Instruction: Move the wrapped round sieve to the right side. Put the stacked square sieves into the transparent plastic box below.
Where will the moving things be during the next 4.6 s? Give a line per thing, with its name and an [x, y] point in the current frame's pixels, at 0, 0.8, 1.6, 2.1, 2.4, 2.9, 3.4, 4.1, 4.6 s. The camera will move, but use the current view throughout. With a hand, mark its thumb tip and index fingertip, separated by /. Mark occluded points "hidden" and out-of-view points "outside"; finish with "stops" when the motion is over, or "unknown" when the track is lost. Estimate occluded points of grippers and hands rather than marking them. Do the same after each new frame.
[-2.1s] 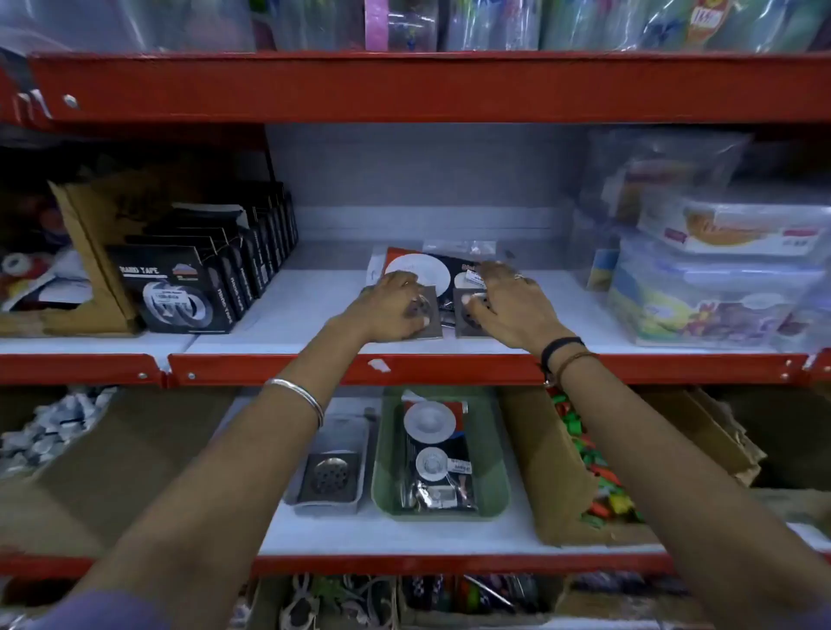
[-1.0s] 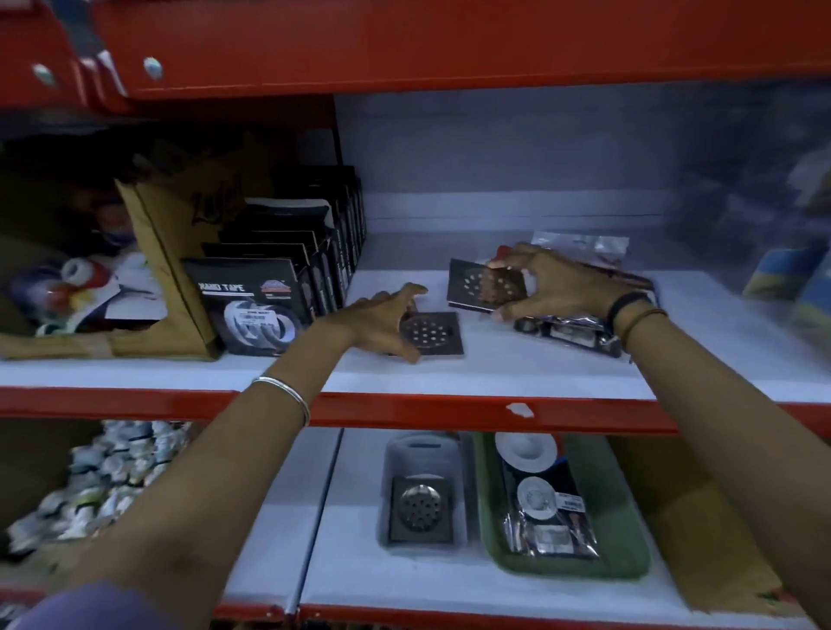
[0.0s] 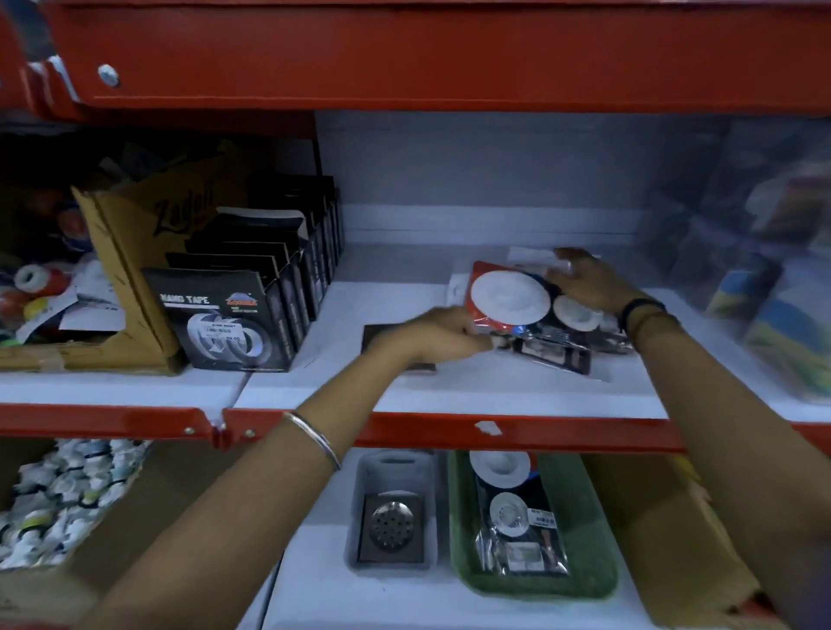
square metal sieve: hidden hidden hidden hidden [370, 372] [370, 372] [370, 372] [393, 351] [397, 377]
square metal sieve: [387, 344] [387, 344] [387, 344] [389, 349] [392, 333] [407, 541] [385, 521] [366, 559] [366, 559]
round sieve package: [543, 312] [552, 303] [569, 342] stops
left hand: [497, 336]/[480, 339] [533, 310]/[511, 300] [510, 338]/[460, 289] [356, 383]/[345, 330] [356, 384]/[343, 328] [345, 380]/[327, 328] stops
right hand: [539, 272]/[555, 255] [546, 323]/[589, 304] [566, 363]/[610, 319] [387, 383]/[403, 317] [386, 362]/[401, 320] [414, 596]/[416, 541] [385, 560]/[393, 485] [396, 376]/[406, 310] [378, 423]/[400, 372]

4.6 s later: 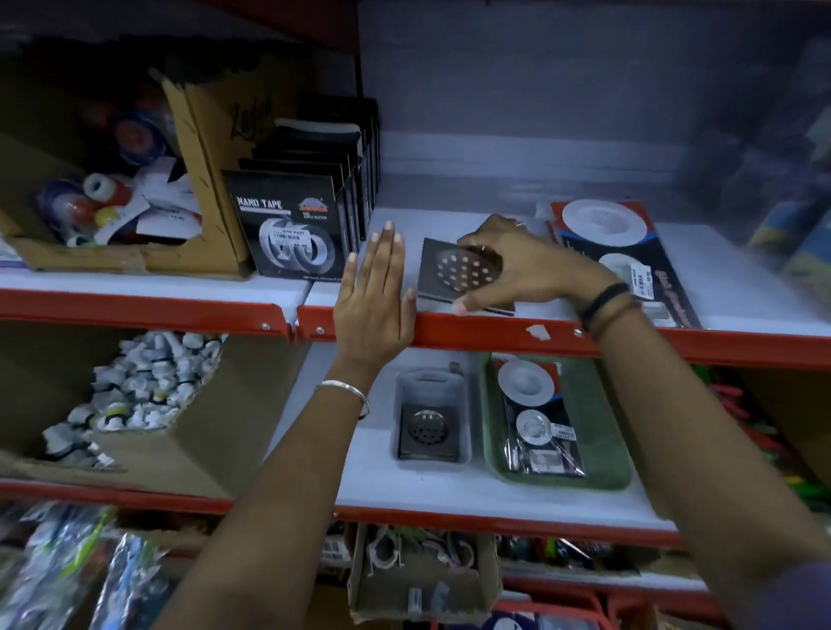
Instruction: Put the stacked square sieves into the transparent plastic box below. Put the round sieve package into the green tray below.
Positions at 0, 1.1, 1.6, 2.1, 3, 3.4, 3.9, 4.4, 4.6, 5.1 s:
square metal sieve: [465, 274] [432, 427] stops
round sieve package: [619, 260] [619, 260] [633, 256] [688, 254] [566, 437] [602, 447] [602, 447] hidden hidden hidden
round sieve package: hidden hidden hidden hidden [605, 261] [609, 260] [614, 236] [558, 454] [561, 473] [554, 414]
left hand: [409, 282]/[391, 231] [418, 276]/[406, 243] [617, 265]/[573, 264] [641, 301]/[630, 317] [538, 472]/[526, 464] [632, 312]/[619, 304] [616, 263]/[592, 240] [572, 559]/[542, 522] [568, 558]/[547, 530] [564, 456]/[528, 425]
right hand: [450, 310]/[463, 273] [473, 403]/[502, 418] [677, 275]/[698, 294] [721, 296]/[741, 285] [601, 477]/[604, 453] [720, 304]/[717, 292] [695, 266]/[699, 254] [654, 537]/[650, 463] [630, 537]/[634, 476] [592, 442]/[602, 429]

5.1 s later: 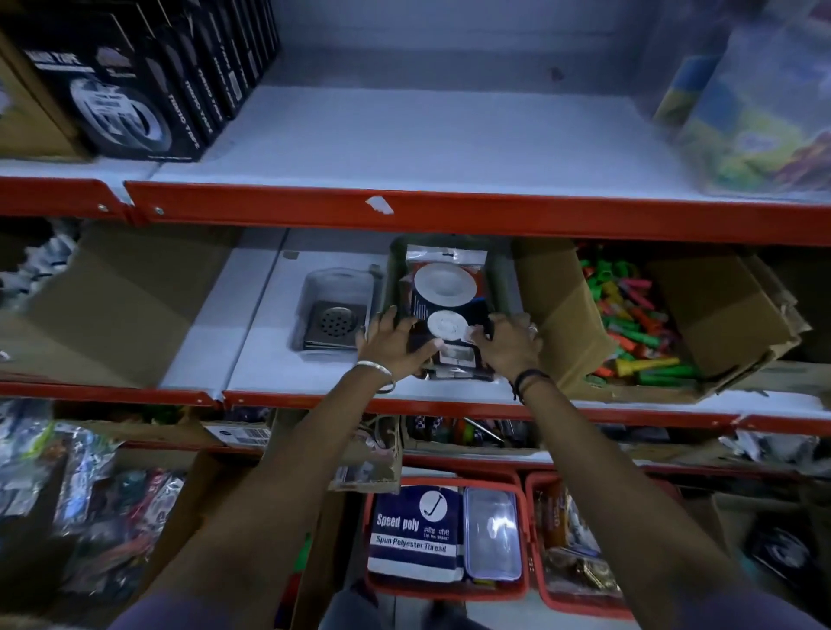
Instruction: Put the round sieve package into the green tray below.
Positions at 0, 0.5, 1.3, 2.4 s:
left hand: [438, 343]/[416, 318] [318, 345]/[327, 298] [319, 343]/[331, 297] [374, 341]/[367, 309]
right hand: [473, 331]/[492, 322] [338, 334]/[344, 306] [348, 348]/[343, 303] [444, 349]/[458, 328]

